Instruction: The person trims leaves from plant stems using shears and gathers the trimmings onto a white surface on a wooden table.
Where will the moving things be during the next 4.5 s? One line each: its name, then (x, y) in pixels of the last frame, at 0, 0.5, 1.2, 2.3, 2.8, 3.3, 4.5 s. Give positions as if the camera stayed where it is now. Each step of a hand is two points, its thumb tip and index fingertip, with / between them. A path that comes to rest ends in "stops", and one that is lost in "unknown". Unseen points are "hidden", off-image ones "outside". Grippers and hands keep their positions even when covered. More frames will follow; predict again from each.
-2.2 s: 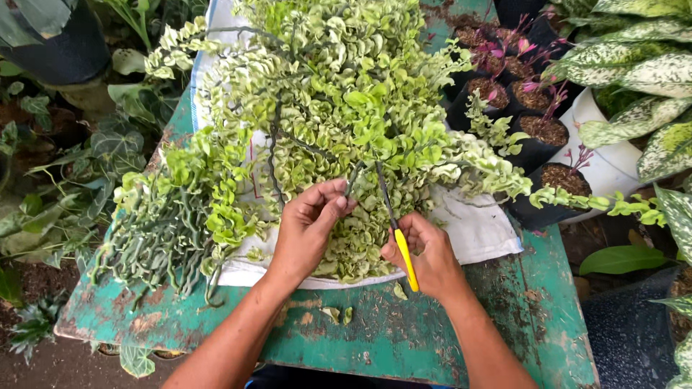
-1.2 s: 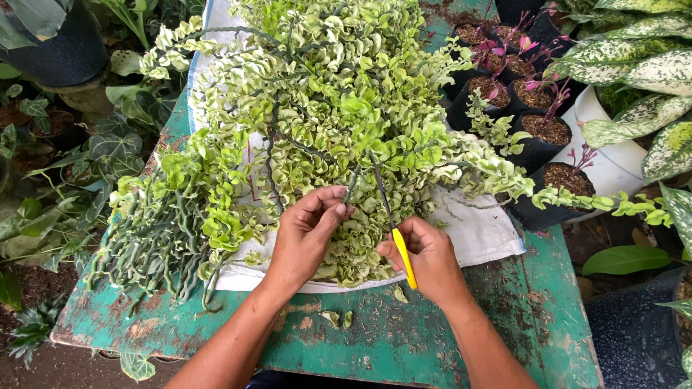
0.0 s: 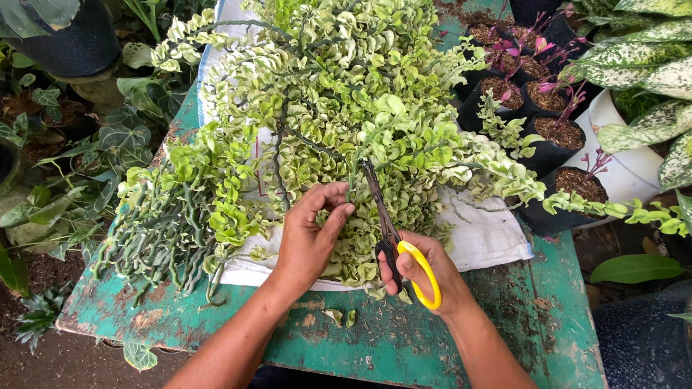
yellow and black handled shears: (391, 237) (396, 236) (409, 222) (404, 233) (407, 228) (405, 227) (411, 233)
short green leafy sprig: (365, 146) (375, 147) (190, 158) (132, 181) (125, 184) (139, 185) (143, 174)
left hand: (349, 207)/(348, 186) (352, 208)/(352, 189) (170, 244)/(153, 213) (128, 238)/(119, 221) (138, 237)/(117, 217) (118, 235)/(116, 217) (124, 176)/(127, 173)
right hand: (398, 260)/(381, 262) (385, 254)/(394, 260) (406, 240)/(396, 237) (392, 249)/(393, 244) (397, 247)/(398, 241) (394, 249)/(398, 241) (398, 257)/(402, 245)

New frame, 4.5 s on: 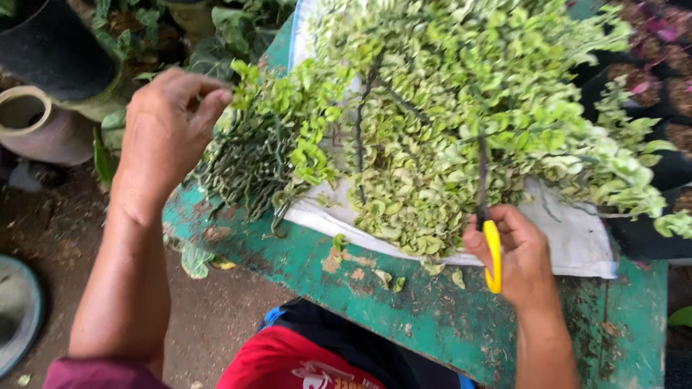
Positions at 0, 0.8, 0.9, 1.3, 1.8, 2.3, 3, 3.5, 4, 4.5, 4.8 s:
yellow and black handled shears: (486, 216) (521, 204) (522, 202) (523, 195) (520, 201) (512, 197) (469, 213) stops
short bright green leafy sprig: (519, 130) (519, 130) (519, 130) (519, 130) (525, 132) (498, 65) (469, 69) (463, 71) (474, 74) (488, 90) (489, 88)
left hand: (225, 93)/(227, 91) (416, 209)/(411, 197) (437, 205)/(430, 189) (471, 145)/(457, 144) (474, 156)/(467, 151) (451, 118)/(453, 113) (442, 127)/(442, 119) (444, 130)/(442, 122) (447, 132)/(446, 128) (456, 145)/(453, 143) (455, 146)/(455, 142)
right hand: (465, 237)/(471, 227) (495, 216)/(516, 216) (496, 213)/(517, 213) (498, 207)/(513, 211) (493, 213)/(510, 209) (487, 214)/(502, 204) (451, 239)/(475, 227) (448, 237)/(475, 233) stops

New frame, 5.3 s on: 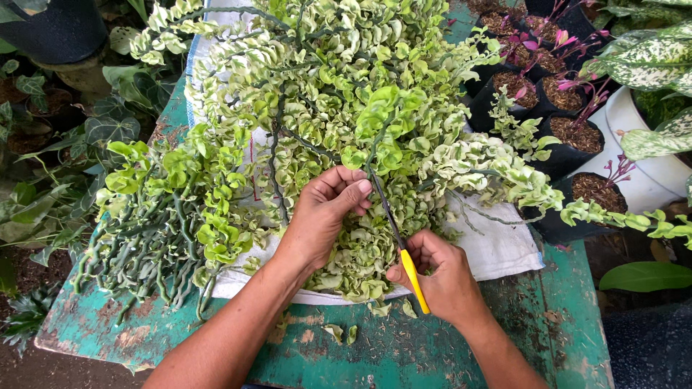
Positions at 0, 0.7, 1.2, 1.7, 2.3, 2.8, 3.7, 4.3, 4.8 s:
yellow and black handled shears: (400, 243) (402, 241) (412, 234) (414, 231) (422, 224) (407, 245) (408, 238) (417, 236) (417, 235)
short bright green leafy sprig: (379, 132) (376, 129) (398, 150) (404, 151) (405, 155) (395, 141) (406, 143) stops
left hand: (368, 186)/(368, 181) (363, 182)/(359, 184) (366, 182)/(361, 179) (371, 186)/(366, 186) (366, 187)/(361, 190) (354, 176)/(354, 180) (365, 184)/(364, 185) (364, 184)/(364, 185) (368, 189)/(369, 191)
right hand: (386, 273)/(402, 264) (383, 273)/(410, 251) (394, 258)/(428, 238) (397, 252)/(434, 236) (411, 241)/(439, 238) (404, 271)/(414, 269) (397, 259)/(408, 268) (423, 262)/(398, 261) (415, 254)/(405, 259)

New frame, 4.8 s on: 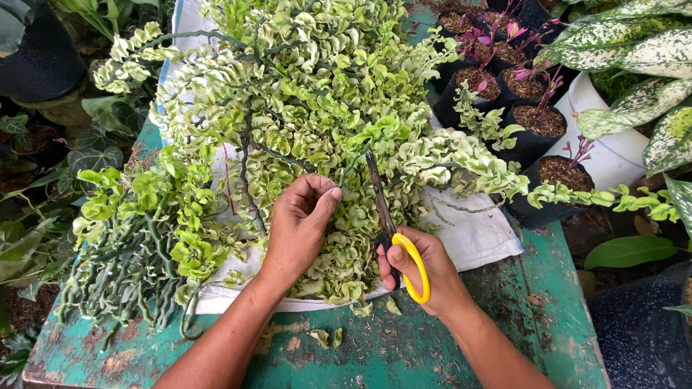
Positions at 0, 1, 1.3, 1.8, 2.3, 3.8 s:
short bright green leafy sprig: (369, 144) (369, 147) (359, 136) (362, 139) (352, 135) (358, 154)
left hand: (336, 191)/(337, 193) (340, 195)/(345, 179) (326, 186)/(329, 183) (341, 199)/(336, 196) (348, 200)/(338, 201) (310, 217)/(309, 210)
right hand: (387, 250)/(381, 256) (385, 252)/(381, 258) (378, 267)/(384, 259) (369, 260)/(401, 237) (367, 256)/(397, 242) (375, 256)/(402, 236)

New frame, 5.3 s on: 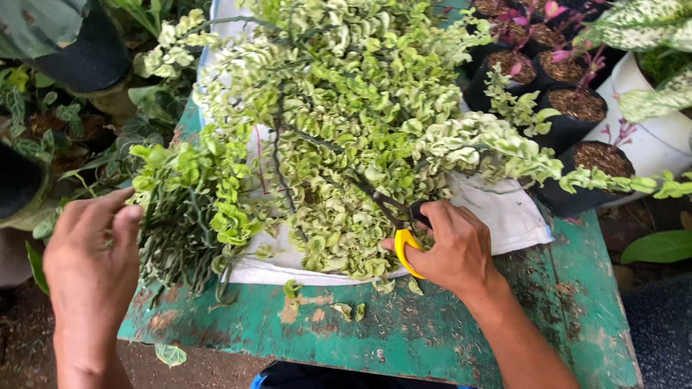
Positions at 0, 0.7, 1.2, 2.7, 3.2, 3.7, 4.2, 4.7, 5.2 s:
yellow and black handled shears: (394, 214) (412, 222) (401, 234) (393, 258) (408, 231) (425, 213) (439, 200) (412, 212) (409, 215)
long branched stem with pale variegated leaves: (489, 144) (489, 144) (484, 157) (494, 131) outside outside (355, 85) (347, 111) (356, 113)
left hand: (135, 212)/(127, 193) (413, 173)/(410, 149) (406, 156)/(404, 154) (436, 129)/(446, 126) outside outside (337, 127)/(332, 116) (342, 148)/(340, 139) (349, 152)/(344, 144)
right hand: (382, 243)/(422, 216) (404, 235)/(443, 217) (402, 245)/(433, 221) (403, 270)/(431, 239) (404, 259)/(447, 230) (408, 238)/(454, 219) (426, 222)/(465, 211) (401, 240)/(431, 227) (396, 249)/(425, 235)

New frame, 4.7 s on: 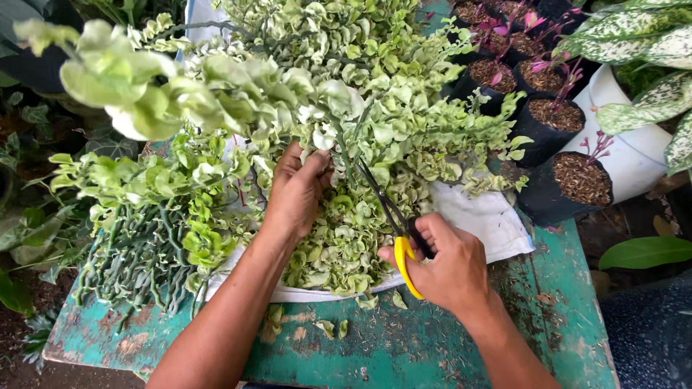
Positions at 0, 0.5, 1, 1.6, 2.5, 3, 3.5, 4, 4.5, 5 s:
yellow and black handled shears: (397, 223) (393, 225) (402, 232) (380, 244) (380, 247) (389, 244) (390, 244) (382, 241) stops
long branched stem with pale variegated leaves: (330, 117) (338, 120) (343, 114) (328, 111) (318, 113) stops
left hand: (324, 156)/(322, 147) (332, 160)/(327, 152) (319, 151)/(320, 165) (321, 158)/(317, 174) (297, 135)/(299, 158) (289, 131)/(294, 152) stops
right hand: (386, 251)/(416, 238) (380, 261)/(409, 245) (386, 261)/(404, 246) (375, 264)/(382, 270) (372, 274)/(381, 273) (377, 273)/(394, 267) (379, 273)/(399, 269) (373, 271)/(388, 269) (369, 267)/(381, 268) (368, 266)/(379, 270)

